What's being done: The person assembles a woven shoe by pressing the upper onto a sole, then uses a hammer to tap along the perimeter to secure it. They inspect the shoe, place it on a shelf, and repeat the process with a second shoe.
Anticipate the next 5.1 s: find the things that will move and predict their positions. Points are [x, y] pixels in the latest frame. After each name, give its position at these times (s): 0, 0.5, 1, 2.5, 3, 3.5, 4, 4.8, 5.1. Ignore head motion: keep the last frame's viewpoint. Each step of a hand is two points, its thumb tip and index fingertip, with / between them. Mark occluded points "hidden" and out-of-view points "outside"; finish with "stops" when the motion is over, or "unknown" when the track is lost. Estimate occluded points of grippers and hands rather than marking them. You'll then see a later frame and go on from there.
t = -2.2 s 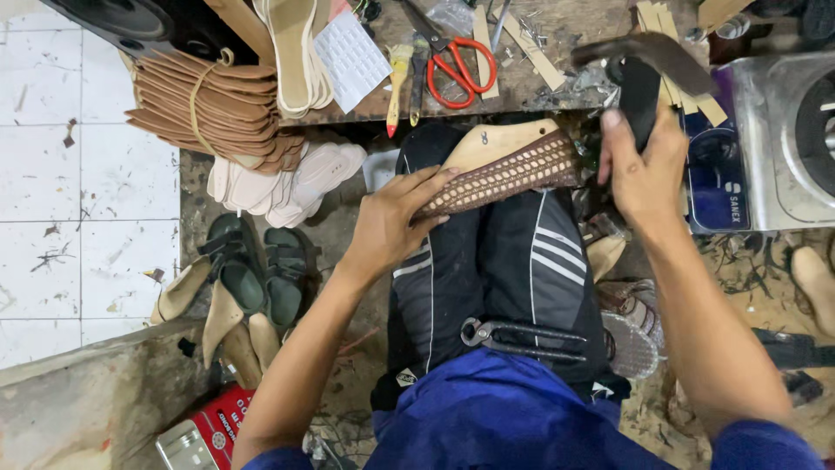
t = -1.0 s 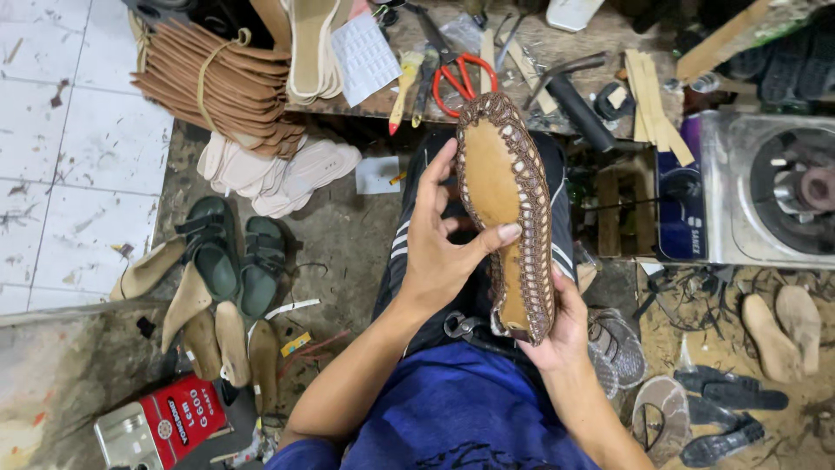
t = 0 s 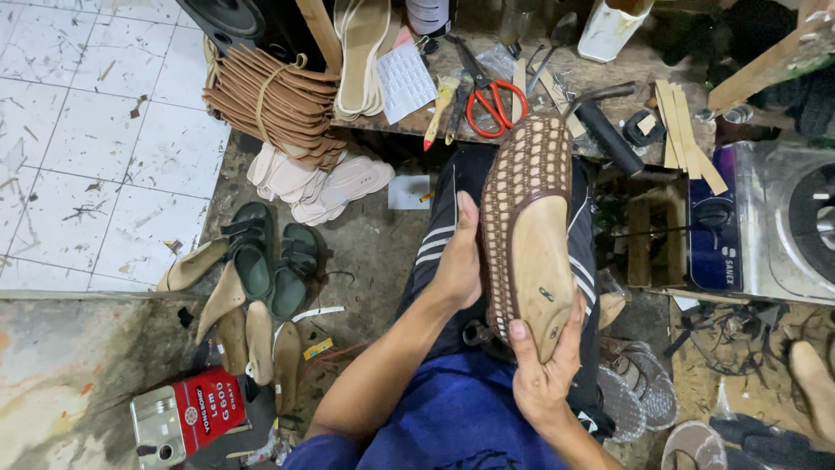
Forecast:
brown woven shoe on wooden last: [528, 228] [471, 222] [459, 226] [521, 250] [542, 233] [556, 200] [528, 199] [523, 183] [516, 184]
left hand: [462, 193]/[531, 191] [414, 189]/[503, 200] [411, 185]/[475, 182] [544, 260]/[526, 181] [558, 271]/[540, 195] [579, 226]/[604, 140] [569, 213]/[595, 150] [563, 194]/[574, 141] [554, 201]/[558, 152]
right hand: [518, 321]/[571, 283] [538, 315]/[549, 271] [460, 303]/[494, 253] [541, 214]/[542, 190] [552, 244]/[556, 195] [605, 194]/[612, 156] [604, 163]/[574, 162] [581, 165]/[573, 161] [558, 145]/[545, 146]

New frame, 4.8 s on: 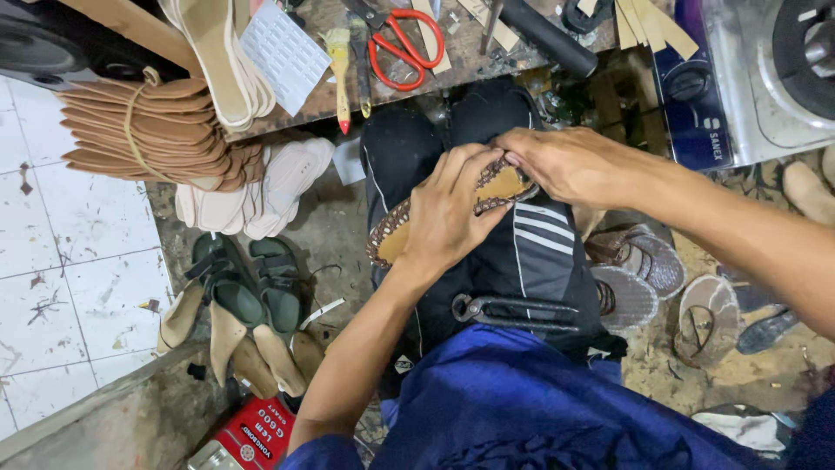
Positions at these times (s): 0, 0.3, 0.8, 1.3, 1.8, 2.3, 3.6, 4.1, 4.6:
brown woven shoe on wooden last: [454, 206] [444, 225] [434, 227] [434, 221] [431, 207] [447, 209] [433, 210] [433, 213] [439, 207]
black-handled cobbler's hammer: [538, 29] [538, 29] [538, 29] [538, 29] [553, 28] [578, 187] [523, 208] [538, 197] [598, 238]
left hand: [502, 209]/[497, 152] [494, 227]/[481, 178] [488, 223]/[461, 182] [473, 225]/[444, 180] [469, 208]/[433, 170] [477, 203]/[445, 172] [474, 206]/[437, 174] stops
right hand: [515, 162]/[505, 149] [478, 172]/[465, 163] [471, 191]/[480, 181] [484, 126]/[465, 125] [552, 56]/[555, 63] [551, 227]/[557, 203] [525, 245]/[544, 221] [515, 227]/[534, 222] [569, 246]/[578, 224]

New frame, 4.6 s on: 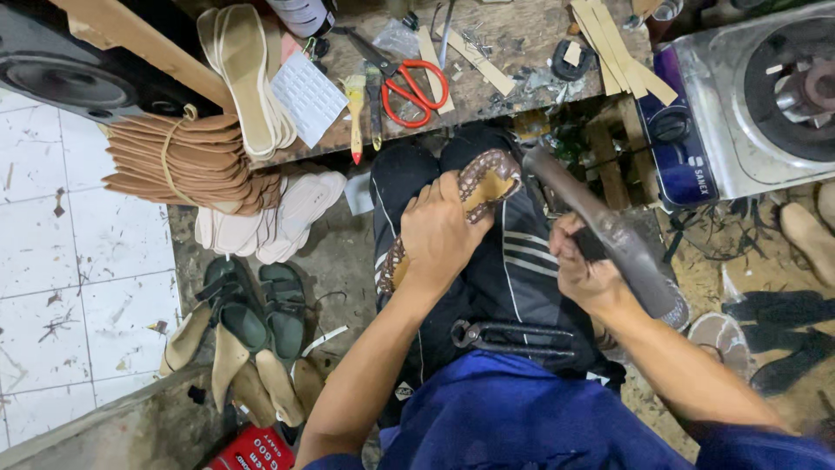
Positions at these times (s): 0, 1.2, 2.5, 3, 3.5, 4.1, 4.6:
brown woven shoe on wooden last: [457, 209] [408, 149] [448, 310] [448, 308] [447, 307] [450, 305] [464, 314]
black-handled cobbler's hammer: [603, 242] [508, 44] [522, 146] stops
metal lasting pincers: [509, 339] [509, 339] [509, 339] [491, 345] [547, 319] [508, 334] [535, 325]
left hand: [488, 207]/[457, 184] [403, 119]/[375, 77] [458, 336]/[382, 277] [463, 336]/[378, 258] [417, 251]/[430, 251] [401, 247]/[439, 268] [419, 251]/[454, 274]
right hand: [572, 237]/[580, 219] [518, 67]/[535, 47] [479, 335]/[486, 279] [484, 367]/[482, 341] [525, 343]/[513, 336] [496, 370]/[479, 356] [517, 344]/[527, 357]

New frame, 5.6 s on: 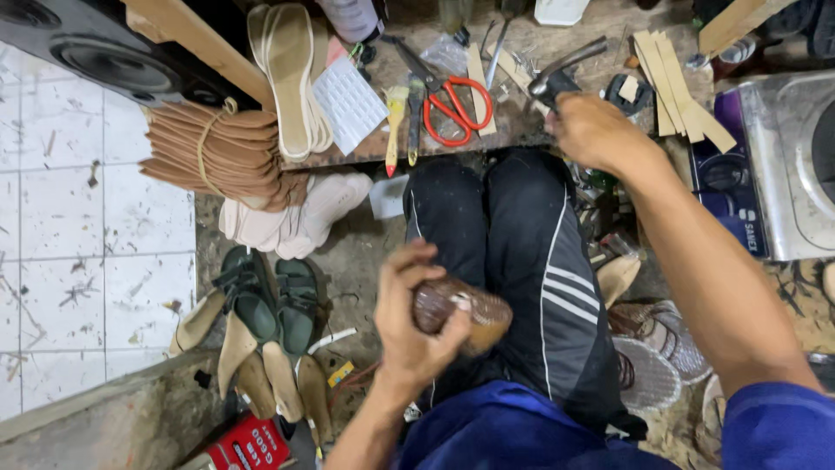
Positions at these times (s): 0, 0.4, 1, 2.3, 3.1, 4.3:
brown woven shoe on wooden last: [463, 313] [474, 300] [468, 340] [476, 345] [490, 352] [476, 346]
metal lasting pincers: [548, 104] [567, 303] [519, 383] [478, 370] [464, 376] [458, 375]
left hand: [465, 304]/[437, 273] [423, 251]/[467, 251] [401, 296]/[450, 311] [451, 369]/[462, 333] [462, 384]/[474, 344] [453, 373]/[454, 341]
right hand: [547, 121]/[564, 118] [554, 324]/[543, 318] [519, 414]/[497, 405] [478, 404]/[490, 387] [466, 422]/[474, 403] [462, 410]/[474, 393]

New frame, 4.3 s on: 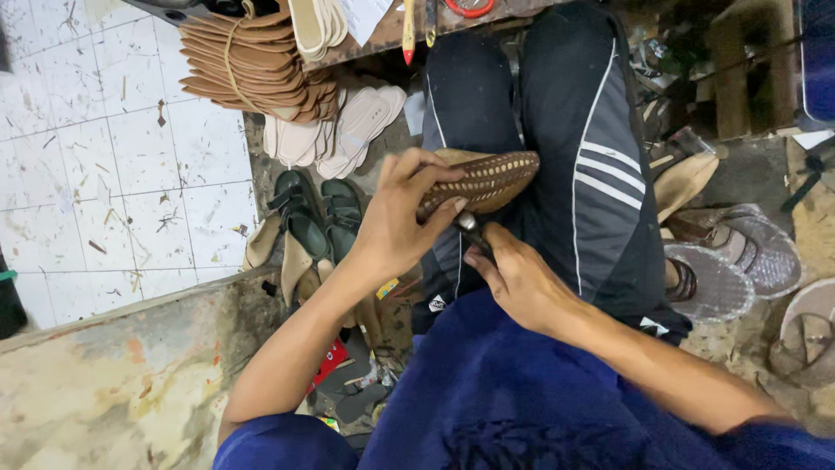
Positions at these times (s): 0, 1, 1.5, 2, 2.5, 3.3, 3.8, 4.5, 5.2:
brown woven shoe on wooden last: [479, 181] [515, 87] [495, 47] [501, 36] [496, 40] [496, 38] [498, 35] [502, 39] [504, 42]
black-handled cobbler's hammer: outside outside outside outside [600, 109] [534, 114] [515, 111] [520, 101] [543, 112]
metal lasting pincers: [476, 238] [488, 291] stops
left hand: [456, 211]/[456, 178] [442, 91]/[458, 66] [464, 111]/[423, 47] [466, 95]/[427, 43] [461, 93]/[421, 41] [463, 98]/[423, 49] [461, 92]/[420, 40] [465, 97]/[423, 53] [464, 99]/[425, 51]
right hand: [471, 254]/[484, 241] [456, 86]/[441, 60] outside outside [506, 121]/[516, 95] [463, 132]/[479, 95] [491, 118]/[499, 95] [469, 122]/[482, 100] [486, 124]/[494, 109]

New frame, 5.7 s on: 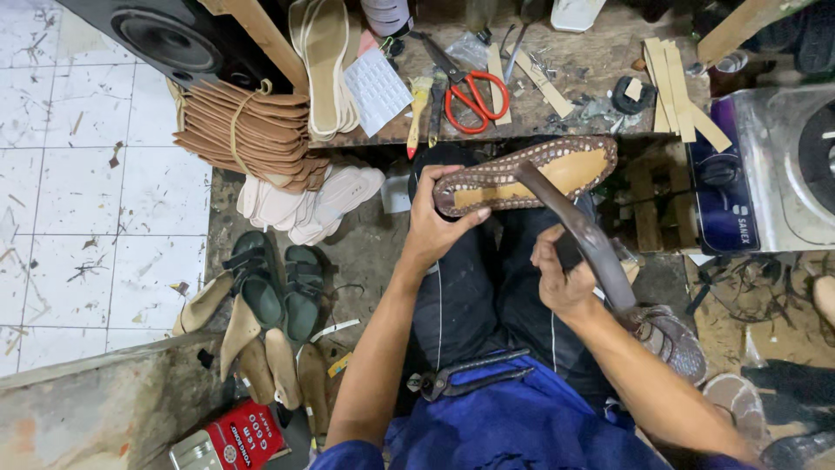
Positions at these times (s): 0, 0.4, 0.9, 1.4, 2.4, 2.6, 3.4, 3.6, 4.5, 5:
brown woven shoe on wooden last: [526, 176] [527, 180] [526, 187] [525, 185] [547, 260] [543, 256] [545, 262] [541, 258] [510, 241] [460, 204]
black-handled cobbler's hammer: [577, 238] [584, 215] [472, 301] [458, 284] [676, 337] [773, 387] [720, 341] [681, 314] [638, 239] [635, 254]
left hand: [485, 212]/[454, 171] [488, 213]/[462, 168] [483, 226]/[470, 187] [481, 226]/[468, 189] [565, 301]/[534, 214] [558, 302]/[525, 208] [565, 298]/[545, 201] [563, 295]/[530, 187] [517, 290]/[485, 185] [396, 197]/[400, 189]
right hand: [540, 242]/[544, 235] [560, 241]/[573, 219] [490, 311]/[501, 280] [483, 309]/[486, 277] [635, 365]/[646, 341] [662, 383]/[676, 342] [653, 336]/[681, 305] [650, 328]/[669, 297] [608, 264]/[602, 288] [604, 282]/[608, 264]

